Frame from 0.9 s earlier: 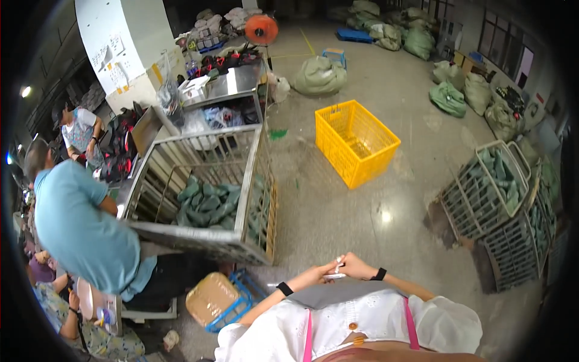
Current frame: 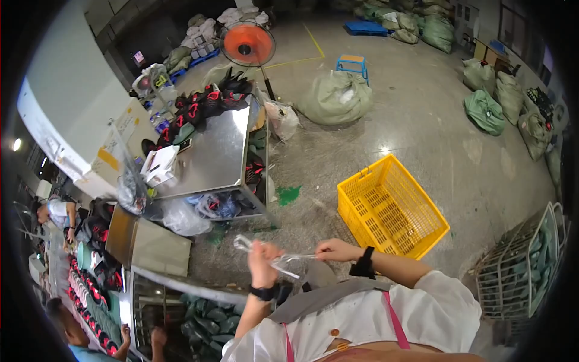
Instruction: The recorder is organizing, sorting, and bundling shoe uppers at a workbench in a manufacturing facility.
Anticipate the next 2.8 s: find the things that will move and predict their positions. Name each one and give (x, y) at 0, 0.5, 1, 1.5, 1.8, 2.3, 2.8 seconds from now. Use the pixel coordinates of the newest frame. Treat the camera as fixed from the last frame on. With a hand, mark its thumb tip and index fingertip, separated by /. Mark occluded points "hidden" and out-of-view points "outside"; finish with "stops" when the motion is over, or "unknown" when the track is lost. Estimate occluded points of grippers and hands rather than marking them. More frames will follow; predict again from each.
white plastic strip scrap: (279, 260) (274, 149) (299, 117) hidden hidden hidden hidden
left hand: (255, 242)/(265, 254) (272, 147)/(267, 146) (240, 149)/(230, 148) (251, 157)/(226, 164) (254, 148)/(230, 158) (250, 142)/(231, 149) (236, 168)/(228, 169)
right hand: (318, 258)/(319, 258) (276, 149)/(274, 154) (303, 119)/(306, 122) (274, 111)/(277, 112) (275, 112)/(275, 114) (284, 117)/(286, 120) (238, 153)/(225, 148)

